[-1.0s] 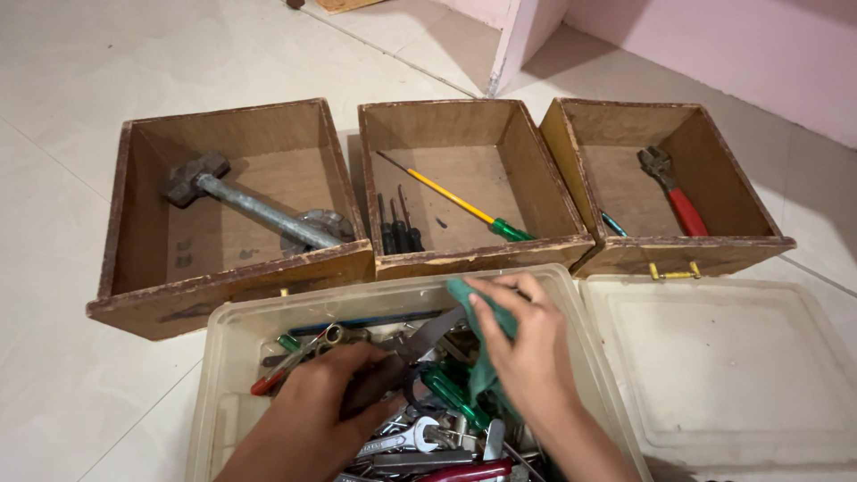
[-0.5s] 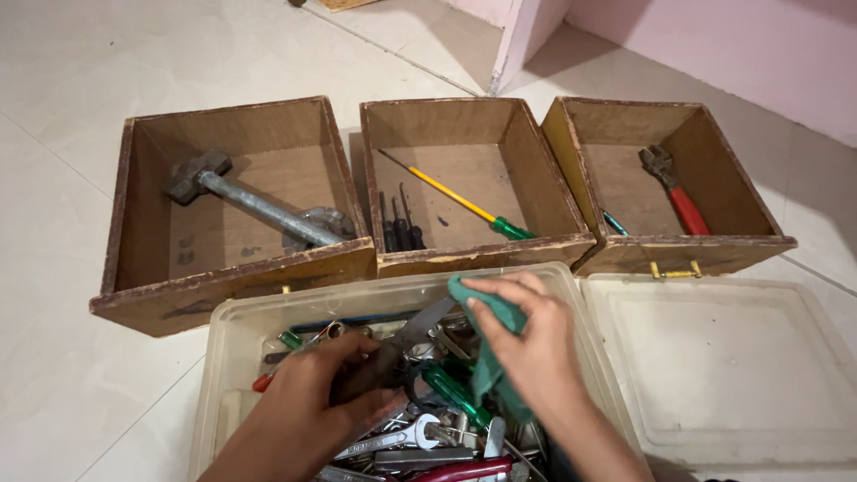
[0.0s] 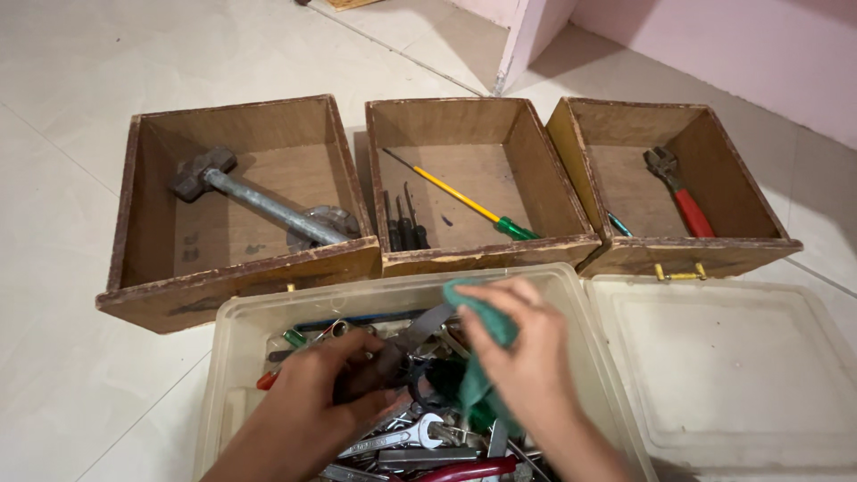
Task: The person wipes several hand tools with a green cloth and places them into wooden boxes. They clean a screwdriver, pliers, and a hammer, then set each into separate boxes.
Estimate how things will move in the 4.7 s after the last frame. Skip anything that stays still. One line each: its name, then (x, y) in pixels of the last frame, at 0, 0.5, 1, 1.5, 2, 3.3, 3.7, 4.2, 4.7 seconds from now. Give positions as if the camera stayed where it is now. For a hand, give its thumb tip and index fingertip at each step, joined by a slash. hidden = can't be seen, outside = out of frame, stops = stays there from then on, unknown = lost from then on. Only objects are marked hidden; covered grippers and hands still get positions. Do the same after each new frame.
knife with wooden handle: (387, 363) (386, 368) (378, 364) (380, 378) (386, 377) (377, 378) stops
green cloth: (482, 345) (475, 344) (454, 360) (464, 370) (447, 369) (464, 369) (445, 404) (433, 404) (426, 389)
left hand: (395, 399)/(382, 365) (398, 404)/(377, 380) (385, 404)/(370, 375) (374, 371)/(390, 389) (375, 363)/(394, 402) (365, 355)/(385, 402) (360, 352)/(377, 396) (368, 351)/(388, 395) (370, 349)/(385, 390)
right hand: (459, 317)/(451, 291) (453, 325)/(444, 297) (435, 342)/(423, 316) (447, 320)/(443, 293) (418, 341)/(415, 318) (440, 322)/(435, 301) (404, 362)/(399, 338) (399, 366)/(395, 341) (397, 354)/(394, 335)

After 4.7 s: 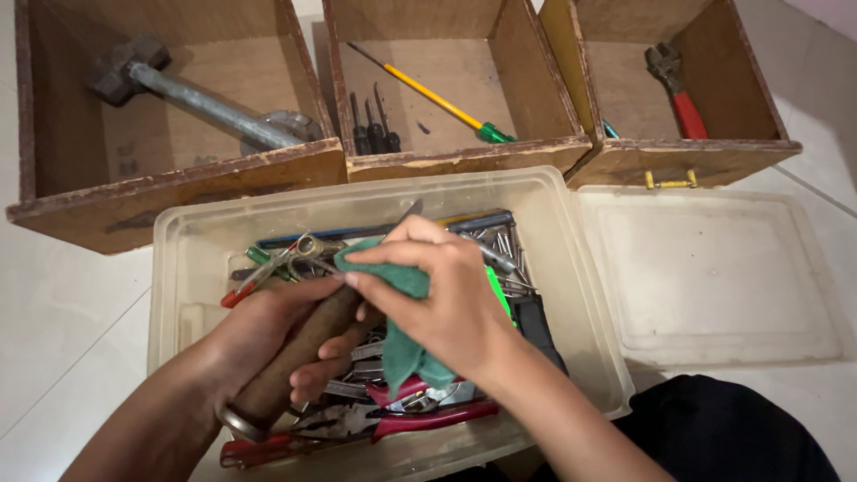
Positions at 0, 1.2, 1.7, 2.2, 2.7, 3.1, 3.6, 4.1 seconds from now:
knife with wooden handle: (340, 307) (346, 292) (346, 290) (351, 287) (344, 259) (402, 291) (299, 240) (324, 268)
green cloth: (399, 316) (455, 283) (459, 276) (459, 262) (389, 266) (453, 237) (353, 253) (357, 252)
left hand: (337, 276)/(355, 319) (360, 337)/(375, 290) (351, 334)/(376, 292) (349, 319)/(387, 250) (322, 255)/(363, 228) (394, 298)/(412, 263) (283, 218)/(316, 228) (289, 216)/(313, 221)
right hand: (366, 280)/(363, 259) (419, 220)/(421, 198) (430, 209)/(434, 187) (449, 187)/(450, 174) (385, 243)/(392, 240) (456, 184)/(460, 181) (283, 348)/(297, 296) (358, 263)/(355, 258)

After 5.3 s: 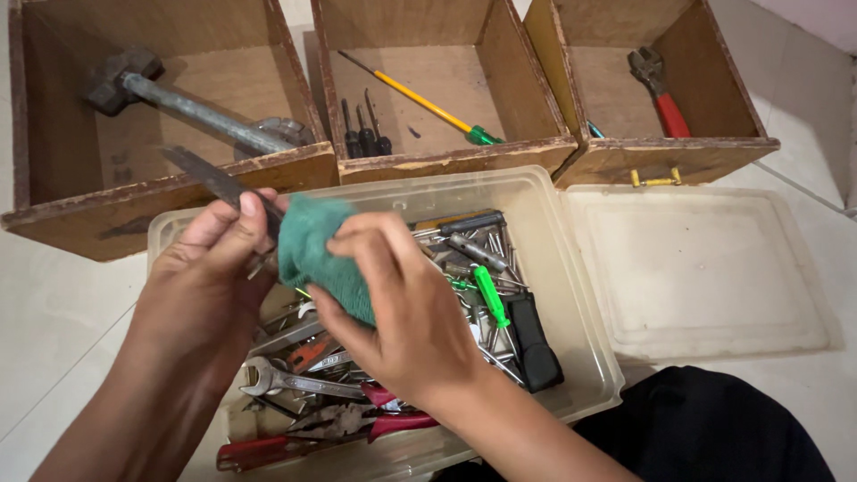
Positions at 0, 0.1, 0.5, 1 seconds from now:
knife with wooden handle: (279, 225) (276, 225) (302, 259) (327, 254)
green cloth: (321, 252) (328, 239) (341, 301) (349, 259)
left hand: (245, 204)/(266, 216) (244, 192)/(266, 207) (256, 212)/(282, 223) (290, 236)/(312, 228)
right hand: (318, 297)/(342, 256) (321, 303)/(335, 267) (328, 295)/(326, 291) (355, 284)/(361, 232)

